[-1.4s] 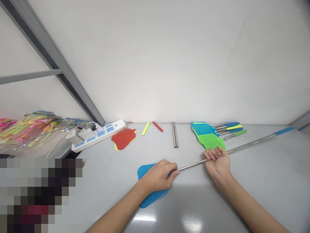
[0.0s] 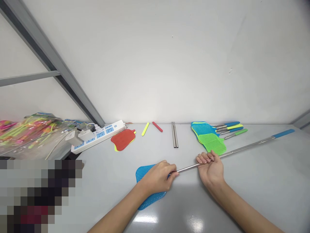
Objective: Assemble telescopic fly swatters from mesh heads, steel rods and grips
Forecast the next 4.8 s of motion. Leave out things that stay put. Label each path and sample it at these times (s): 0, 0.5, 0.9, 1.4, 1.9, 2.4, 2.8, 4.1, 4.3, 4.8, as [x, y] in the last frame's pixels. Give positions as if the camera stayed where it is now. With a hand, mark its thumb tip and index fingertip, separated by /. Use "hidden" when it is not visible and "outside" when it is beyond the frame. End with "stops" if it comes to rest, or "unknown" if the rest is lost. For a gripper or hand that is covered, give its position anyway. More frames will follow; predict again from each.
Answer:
blue telescopic fly swatter: [203, 163] [203, 162] [202, 161] [201, 160] [200, 154] [196, 156] [199, 153] [194, 157] stops
left hand: [177, 173]/[174, 179] [177, 172]/[174, 178] [178, 172]/[176, 177] [176, 172]/[178, 172] [180, 170]/[179, 171] [179, 170]/[173, 172] [174, 164]/[170, 168] [177, 167]/[185, 161] [178, 167]/[185, 161] [176, 166]/[183, 161]
right hand: [210, 150]/[213, 161] [207, 150]/[208, 161] [200, 153]/[200, 164] [192, 156]/[189, 167] [190, 152]/[187, 158] [221, 137]/[216, 134] [221, 139]/[222, 138] [214, 141]/[218, 142] stops

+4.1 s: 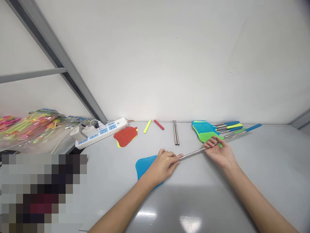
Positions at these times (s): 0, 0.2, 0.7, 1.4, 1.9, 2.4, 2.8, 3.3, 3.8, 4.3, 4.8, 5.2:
blue telescopic fly swatter: [195, 153] [195, 153] [196, 152] [193, 148] [203, 144] [200, 151] [198, 152] [196, 154] [196, 149] [191, 152] [194, 153] [192, 155]
left hand: [179, 162]/[186, 157] [179, 162]/[186, 156] [178, 161]/[184, 156] [191, 172]/[192, 159] [152, 144]/[155, 141] [153, 153]/[160, 149] [154, 158]/[163, 152] [155, 158]/[166, 154] [156, 155]/[169, 153] [153, 158]/[167, 154] [153, 161]/[169, 157] [153, 161]/[169, 158]
right hand: [214, 138]/[218, 139] [214, 139]/[218, 140] [216, 138]/[220, 139] [218, 140]/[220, 138] [222, 138]/[225, 139] [218, 142]/[223, 149] [216, 142]/[220, 149] [210, 144]/[214, 151] [204, 140]/[201, 143] [199, 144]/[189, 142] [197, 146]/[188, 144] [194, 149]/[184, 146]

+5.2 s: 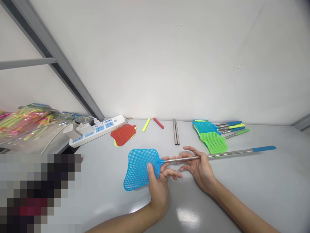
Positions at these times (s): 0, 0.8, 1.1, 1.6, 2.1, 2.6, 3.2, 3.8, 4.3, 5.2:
blue telescopic fly swatter: [194, 158] [194, 145] [190, 144] [189, 146] [189, 146] [190, 147] [192, 154] [188, 155] [188, 157] [189, 161]
left hand: [151, 164]/[169, 160] [147, 150]/[162, 148] [140, 148]/[154, 143] [142, 147]/[155, 143] [145, 147]/[156, 144] [148, 148]/[152, 145] [152, 155]/[158, 153] [149, 155]/[157, 151] [149, 158]/[157, 153] [153, 161]/[162, 157]
right hand: [196, 151]/[185, 148] [215, 137]/[209, 135] [226, 135]/[226, 133] [223, 138]/[227, 140] [222, 139]/[227, 141] [222, 139]/[227, 141] [228, 145]/[234, 149] [223, 148]/[230, 153] [223, 147]/[228, 152] [214, 151]/[218, 159]

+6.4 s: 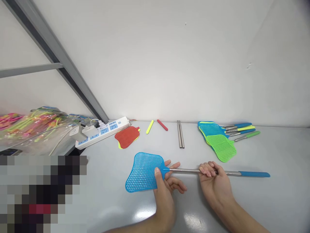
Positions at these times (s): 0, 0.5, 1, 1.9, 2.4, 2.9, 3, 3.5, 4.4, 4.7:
blue telescopic fly swatter: [194, 171] [197, 173] [198, 175] [193, 165] [189, 164] [192, 161] [192, 160] [191, 156] [182, 149] [187, 152]
left hand: [160, 167]/[168, 163] [164, 170]/[173, 166] [167, 172]/[180, 169] [163, 163]/[175, 162] [158, 163]/[168, 158] [158, 159]/[169, 159] [157, 158]/[169, 158] [156, 154]/[166, 154] [150, 150]/[159, 149] [158, 150]/[167, 150]
right hand: [211, 161]/[216, 169] [213, 161]/[216, 170] [212, 163]/[215, 171] [207, 154]/[210, 161] [199, 156]/[188, 160] [198, 153]/[186, 158] [199, 152]/[188, 156] [211, 146]/[209, 152] [245, 142]/[226, 139] [246, 151]/[240, 149]

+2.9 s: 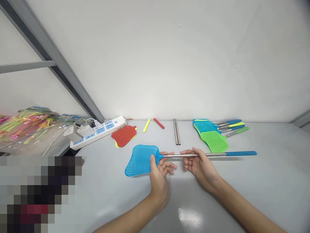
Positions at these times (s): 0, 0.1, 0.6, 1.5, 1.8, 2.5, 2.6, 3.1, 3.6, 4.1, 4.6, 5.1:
blue telescopic fly swatter: [188, 155] [187, 155] [187, 151] [178, 145] [183, 148] [185, 148] [185, 148] [185, 146] [185, 147] [189, 149] stops
left hand: [155, 155]/[166, 155] [154, 154]/[165, 154] [154, 151]/[163, 150] [147, 147]/[157, 146] [155, 146]/[164, 147] [162, 147]/[170, 152] [162, 146]/[170, 152] [159, 144]/[170, 150] [159, 144]/[170, 151] [166, 147]/[177, 157] [167, 148]/[177, 160] [167, 148]/[177, 161]
right hand: [193, 148]/[182, 153] [194, 147]/[184, 152] [205, 141]/[203, 147] [235, 137]/[218, 135] [236, 145]/[231, 143] [238, 147]/[235, 149] [238, 146]/[235, 148] [237, 145]/[233, 148] [237, 145]/[234, 148] [243, 147]/[237, 152] [244, 147]/[238, 153] [247, 151]/[237, 153]

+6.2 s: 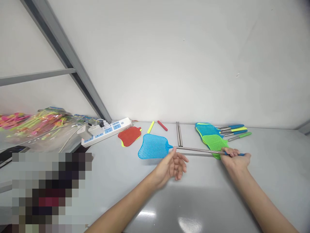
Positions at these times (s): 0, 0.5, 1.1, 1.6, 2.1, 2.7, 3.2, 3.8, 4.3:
blue telescopic fly swatter: [191, 150] [187, 156] [191, 164] [188, 165] [188, 165] [186, 166] [187, 166] [187, 162] [185, 159]
left hand: [175, 149]/[188, 163] [181, 166]/[182, 157] [185, 169]/[176, 174] [184, 169]/[175, 175] [185, 169]/[176, 176] [185, 169]/[176, 176] [185, 169]/[176, 175] [181, 167]/[171, 170] [181, 162]/[172, 169]
right hand: [248, 154]/[240, 155] [247, 149]/[238, 152] [250, 145]/[241, 151] [247, 146]/[237, 153] [245, 147]/[234, 153] [238, 149]/[227, 155] [238, 146]/[228, 153] [234, 139]/[230, 146] [229, 140]/[232, 151]

